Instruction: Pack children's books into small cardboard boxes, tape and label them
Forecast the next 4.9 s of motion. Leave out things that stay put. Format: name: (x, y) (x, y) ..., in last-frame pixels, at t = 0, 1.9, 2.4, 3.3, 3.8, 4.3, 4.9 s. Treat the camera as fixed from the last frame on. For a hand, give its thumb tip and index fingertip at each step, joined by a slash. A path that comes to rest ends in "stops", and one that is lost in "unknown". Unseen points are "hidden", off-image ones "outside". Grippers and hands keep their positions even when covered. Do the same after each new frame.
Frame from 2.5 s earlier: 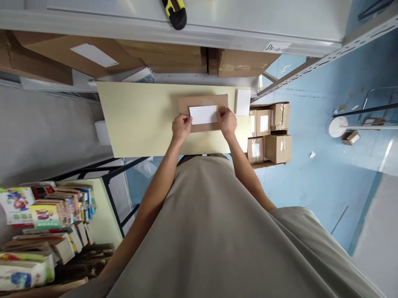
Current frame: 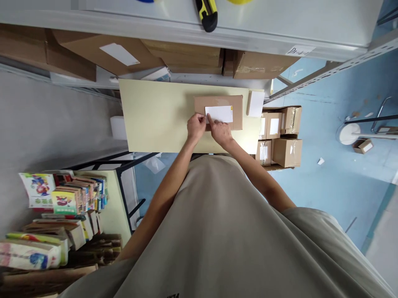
small taped cardboard box: (218, 112) (219, 115) (220, 134) (274, 152) (270, 160) stops
left hand: (204, 117)/(206, 119) (200, 133)/(192, 117) (205, 136)/(201, 130) (280, 156)/(278, 139) (276, 157)/(279, 147) (268, 158)/(267, 153) (223, 163)/(222, 156)
right hand: (215, 127)/(208, 111) (234, 134)/(235, 126) (238, 142)/(239, 137) (294, 168)/(283, 163) (281, 173)/(277, 170) (280, 165)/(277, 165) (249, 160)/(249, 162)

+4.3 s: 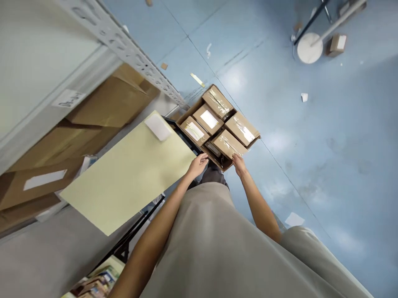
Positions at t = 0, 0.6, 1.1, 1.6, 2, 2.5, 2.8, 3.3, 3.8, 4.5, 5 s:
white children's math book with cartoon girl: outside outside outside outside outside outside outside outside outside outside (12, 274)
left hand: (209, 159)/(208, 154) (147, 211)/(156, 198) (135, 261)/(144, 253) outside outside outside outside outside outside outside/(23, 271) outside/(36, 268)
right hand: (231, 153)/(231, 153) (179, 184)/(184, 183) (119, 269)/(131, 247) outside/(100, 293) outside outside/(77, 287) (78, 292)/(78, 290) outside outside (12, 290)/(25, 261) (6, 285)/(39, 254)

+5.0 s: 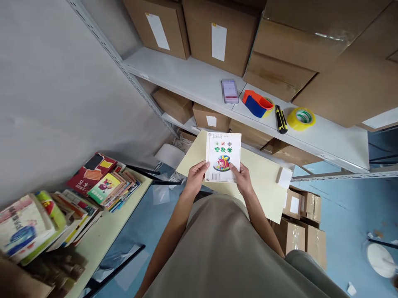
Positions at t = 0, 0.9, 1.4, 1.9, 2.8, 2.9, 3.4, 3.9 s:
white children's math book with cartoon girl: (223, 157) (223, 161) (221, 155) (217, 164) (210, 164) (209, 164) (207, 171) (210, 166)
left hand: (210, 162)/(213, 161) (206, 171)/(207, 161) (219, 180)/(218, 172) (204, 172)/(207, 169) (197, 173)/(199, 166) (197, 173)/(198, 166) (189, 168)/(186, 169) (195, 175)/(194, 165)
right hand: (229, 163)/(226, 161) (234, 166)/(227, 164) (216, 171)/(217, 161) (222, 167)/(221, 162) (220, 167)/(217, 163) (220, 167)/(217, 163) (220, 170)/(217, 169) (226, 166)/(222, 160)

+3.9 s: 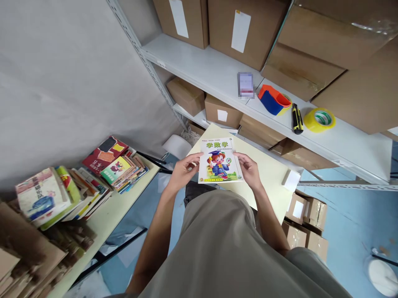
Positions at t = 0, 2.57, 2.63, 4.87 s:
white children's math book with cartoon girl: (219, 160) (214, 143) stops
left hand: (205, 166)/(203, 157) (187, 170)/(183, 176) (184, 170)/(181, 176) (193, 165)/(192, 165)
right hand: (236, 161)/(232, 155) (216, 160)/(220, 158) (215, 156)/(222, 153) (204, 160)/(204, 161)

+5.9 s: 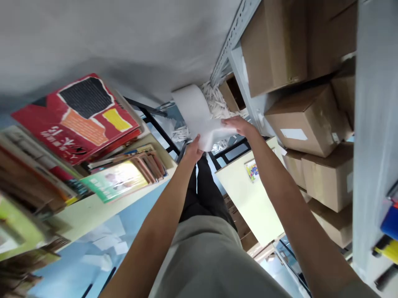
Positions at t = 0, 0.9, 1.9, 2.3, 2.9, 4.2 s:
white children's math book with cartoon girl: (254, 170) (254, 170) (254, 170) (254, 170) (254, 170) (257, 160)
translucent white foam sheet: (215, 134) (257, 178) (260, 198) (287, 215) (275, 213) (250, 192)
left hand: (200, 134)/(200, 133) (242, 194)/(246, 184) (263, 209)/(259, 206) (272, 210)/(277, 211) (286, 227)/(271, 219) (258, 157)/(259, 151)

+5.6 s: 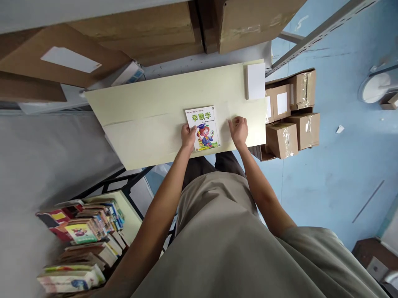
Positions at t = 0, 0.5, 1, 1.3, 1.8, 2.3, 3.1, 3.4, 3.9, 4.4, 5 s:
white children's math book with cartoon girl: (203, 128) (199, 128) (198, 128) (198, 126) (198, 127) (194, 128) (167, 135) (169, 134) (168, 136) (165, 133) (135, 153)
translucent white foam sheet: (174, 139) (173, 135) (166, 138) (164, 137) (165, 137) (171, 134) (160, 137) (165, 136) (166, 139) (161, 136) (137, 155)
left hand: (197, 123)/(192, 125) (193, 124)/(188, 124) (192, 124)/(189, 124) (193, 129)/(188, 124) (197, 133)/(187, 125) (214, 139)/(205, 130) (174, 152)/(175, 152) (172, 148)/(174, 152) (165, 144)/(164, 137) (161, 139)/(161, 132) (95, 7)/outside
right hand: (229, 120)/(232, 119) (230, 120)/(232, 121) (204, 125)/(209, 126) (196, 128)/(195, 126) (211, 123)/(214, 122) (205, 123)/(208, 127) (158, 109)/(165, 104) (165, 126)/(164, 117) (177, 125)/(180, 118) (181, 129)/(182, 126) outside

